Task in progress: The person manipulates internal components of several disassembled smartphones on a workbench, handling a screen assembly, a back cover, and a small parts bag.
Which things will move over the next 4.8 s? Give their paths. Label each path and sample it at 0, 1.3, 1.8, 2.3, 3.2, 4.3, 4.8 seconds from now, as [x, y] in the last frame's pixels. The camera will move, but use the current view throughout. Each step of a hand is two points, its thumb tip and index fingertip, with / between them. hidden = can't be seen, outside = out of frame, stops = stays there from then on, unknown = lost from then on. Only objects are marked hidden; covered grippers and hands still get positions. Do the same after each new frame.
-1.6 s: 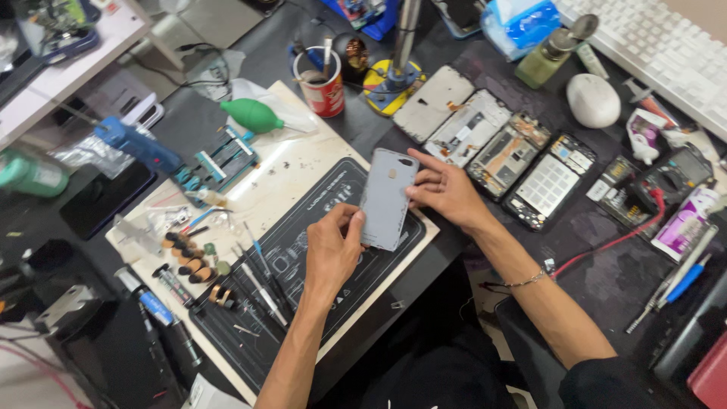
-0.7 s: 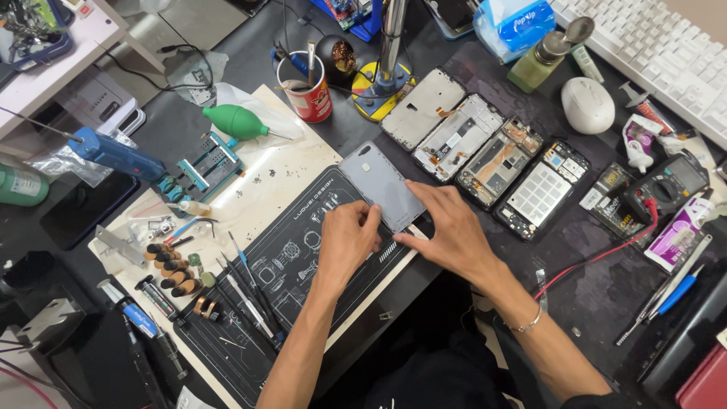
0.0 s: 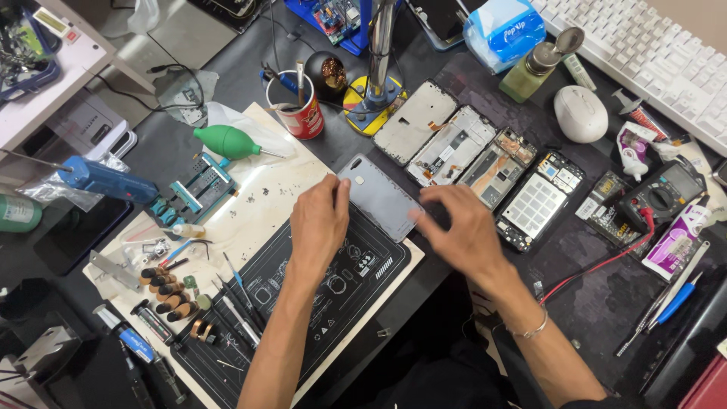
phone screen assembly with grey metal back: [415, 122] [412, 108] [362, 148] [302, 207] [249, 242] [261, 232] [266, 231]
left hand: [347, 183]/[339, 192] [368, 132]/[367, 123] [320, 186]/[322, 181] [267, 262]/[272, 253] [241, 280]/[237, 278] [251, 272]/[246, 272] [253, 271]/[254, 274]
right hand: [412, 213]/[425, 197] [472, 94]/[459, 83] [398, 132]/[397, 100] [332, 192]/[319, 151] [271, 204]/[227, 227] [281, 205]/[243, 226] [285, 198]/[244, 216]

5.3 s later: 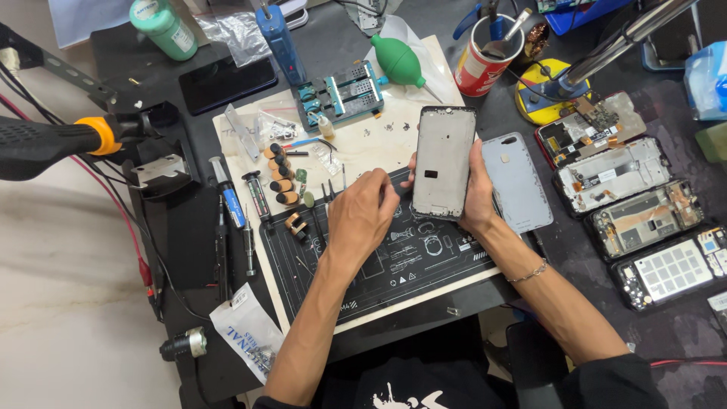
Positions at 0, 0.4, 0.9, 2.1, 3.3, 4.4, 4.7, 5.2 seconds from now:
left hand: [391, 187]/[384, 191] [385, 193]/[383, 190] [410, 207]/[411, 200] [410, 203]/[408, 198] [408, 205]/[406, 200] [406, 207]/[406, 202] [407, 205]/[405, 201] [412, 206]/[407, 207]
right hand: [483, 139]/[419, 136] [485, 139]/[422, 134] [488, 140]/[425, 134] [472, 146]/[415, 153] [481, 145]/[419, 144] [481, 143]/[420, 143] [481, 142]/[420, 141] [480, 142]/[425, 147]

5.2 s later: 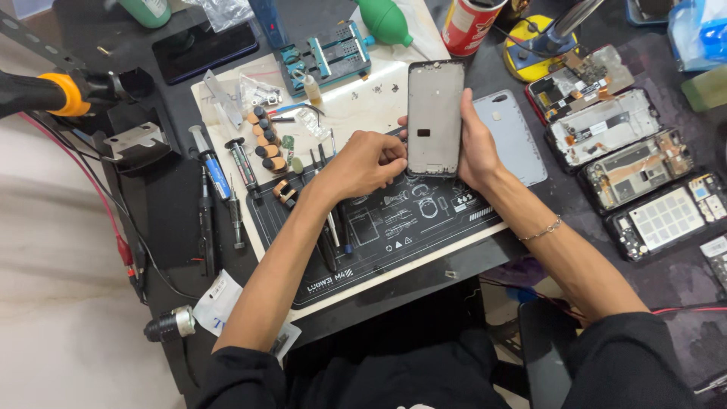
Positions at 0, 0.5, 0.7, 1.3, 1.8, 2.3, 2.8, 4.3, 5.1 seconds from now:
phone screen assembly with grey metal back: [435, 118] [427, 142] [425, 146] [419, 131] stops
white plastic parts bag: [225, 307] [225, 307] [225, 307] [225, 307] [254, 319] [248, 300] [237, 291] [152, 196] [158, 200]
small black and silver corded lamp: [170, 325] [170, 325] [170, 325] [170, 325] [170, 325] [170, 325] [170, 325] [170, 325] [151, 312]
left hand: [404, 163]/[398, 166] [396, 177]/[394, 181] [396, 172]/[394, 178] [337, 200]/[332, 204] [201, 314]/[208, 298] [178, 347]/[182, 338] [181, 336]/[171, 340] [119, 243]/[106, 228] [146, 336]/[133, 308]
right hand: [471, 90]/[413, 102] [434, 155]/[431, 124] [431, 162]/[437, 142] [385, 193]/[394, 166] [258, 297]/[230, 267] [232, 307]/[202, 276] [218, 306]/[189, 279] [163, 200]/[129, 162] [220, 315]/[210, 301]

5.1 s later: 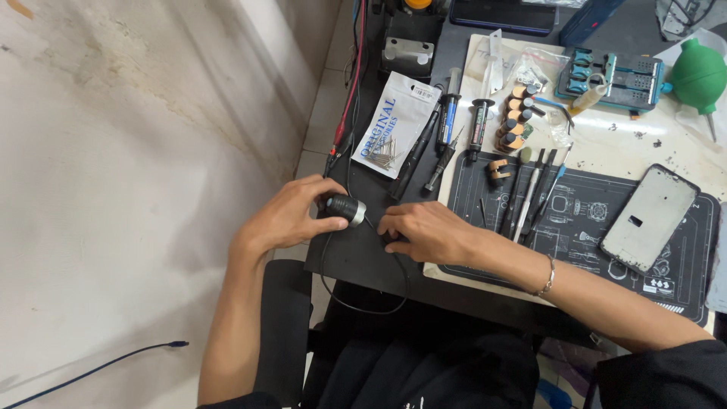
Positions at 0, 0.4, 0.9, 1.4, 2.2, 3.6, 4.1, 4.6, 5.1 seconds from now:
phone screen assembly with grey metal back: [650, 218] [650, 218] [650, 218] [650, 218] [650, 218] [629, 243] [624, 243] [658, 247] [669, 240]
small black and silver corded lamp: [343, 209] [357, 183] [362, 182] [362, 181] [387, 194] stops
left hand: [345, 227]/[344, 198] [362, 203]/[360, 168] [365, 202]/[369, 169] [358, 200]/[366, 167] [518, 164]/[500, 172] [646, 201]/[656, 177] [654, 201]/[656, 188] [682, 198]/[691, 189] [680, 211]/[723, 180]
right hand: [391, 251]/[386, 234] [380, 259]/[358, 234] [404, 258]/[386, 235] [362, 270]/[341, 240] [533, 208]/[543, 203] [677, 242]/[715, 206] [675, 243]/[692, 214] outside/[663, 214] outside/[663, 213]

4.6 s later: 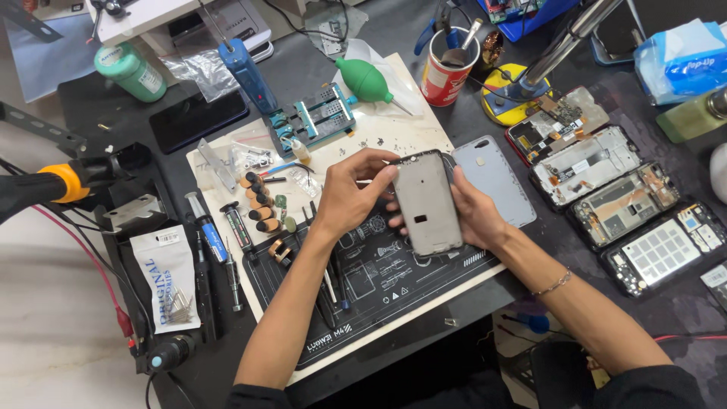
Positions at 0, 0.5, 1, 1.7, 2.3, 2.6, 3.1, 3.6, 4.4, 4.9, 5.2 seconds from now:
left hand: [394, 172]/[397, 159] [397, 185]/[402, 144] [400, 192]/[404, 153] [401, 199]/[401, 148] [403, 199]/[403, 149] [403, 195]/[403, 149] [403, 200]/[404, 148] [400, 188]/[402, 149] [403, 195]/[404, 147] [404, 199]/[405, 148] [405, 204]/[404, 148]

